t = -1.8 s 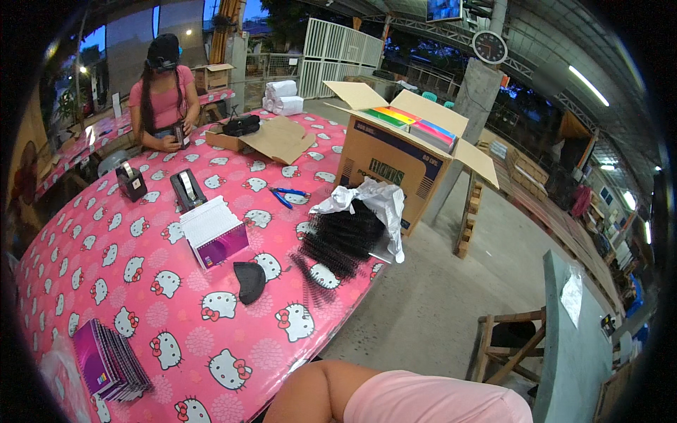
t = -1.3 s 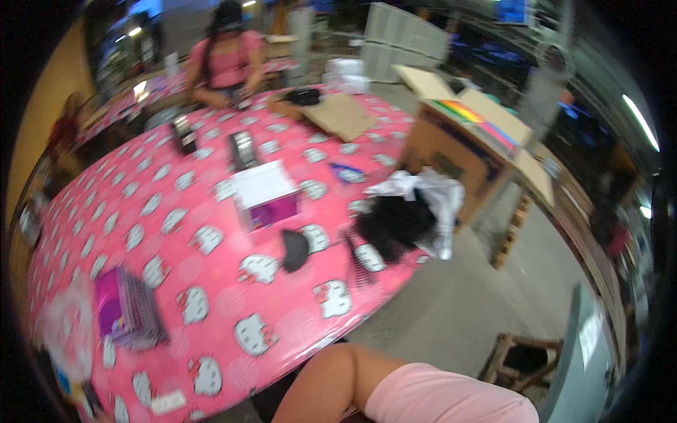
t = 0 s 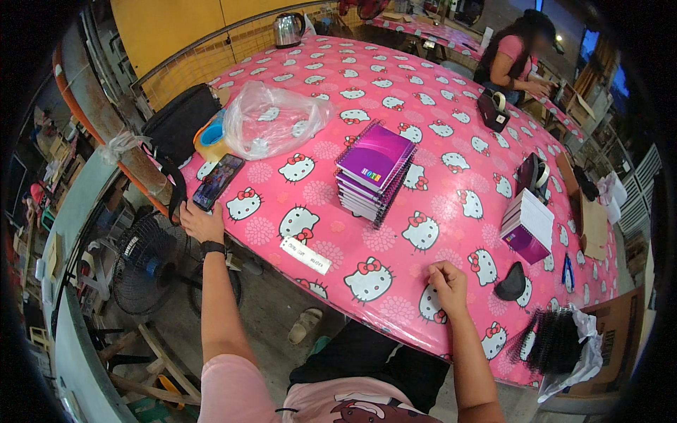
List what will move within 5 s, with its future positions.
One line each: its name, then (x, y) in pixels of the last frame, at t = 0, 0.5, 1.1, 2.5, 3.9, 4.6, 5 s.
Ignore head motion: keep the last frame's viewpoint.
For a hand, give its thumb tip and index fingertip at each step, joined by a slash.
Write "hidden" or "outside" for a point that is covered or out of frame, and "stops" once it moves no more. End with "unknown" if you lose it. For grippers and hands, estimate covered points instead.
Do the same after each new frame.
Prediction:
small purple unbound notebook: (526, 244) (526, 244) (526, 244) (526, 244) (479, 238) (481, 253) (469, 263)
left hand: (216, 202)/(191, 196) (219, 198)/(210, 177) (216, 201)/(201, 190) (364, 159)/(351, 130) (463, 233)/(465, 215) (479, 249)/(490, 224) (484, 269)/(492, 265)
right hand: (432, 270)/(429, 272) (431, 268)/(428, 270) (430, 268)/(427, 270) (441, 269)/(439, 267) (494, 238)/(497, 238) (494, 246)/(499, 242) (529, 325)/(536, 329)

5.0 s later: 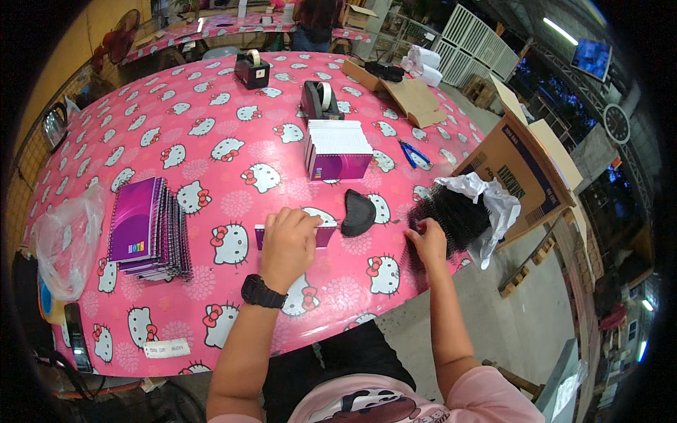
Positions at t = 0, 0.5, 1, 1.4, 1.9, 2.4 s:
black spiral binding coil: hidden (385, 218) (365, 245) (354, 249) (360, 258) (360, 262)
left hand: (313, 230)/(317, 221) (326, 243)/(323, 236) (330, 245)/(330, 237) (337, 251)/(337, 236) (343, 256)/(334, 246) (337, 259)/(327, 240)
right hand: (410, 227)/(420, 225) (382, 230)/(378, 222) (353, 246)/(346, 235) (350, 245)/(344, 228) (352, 231)/(354, 200) (340, 234)/(347, 206)

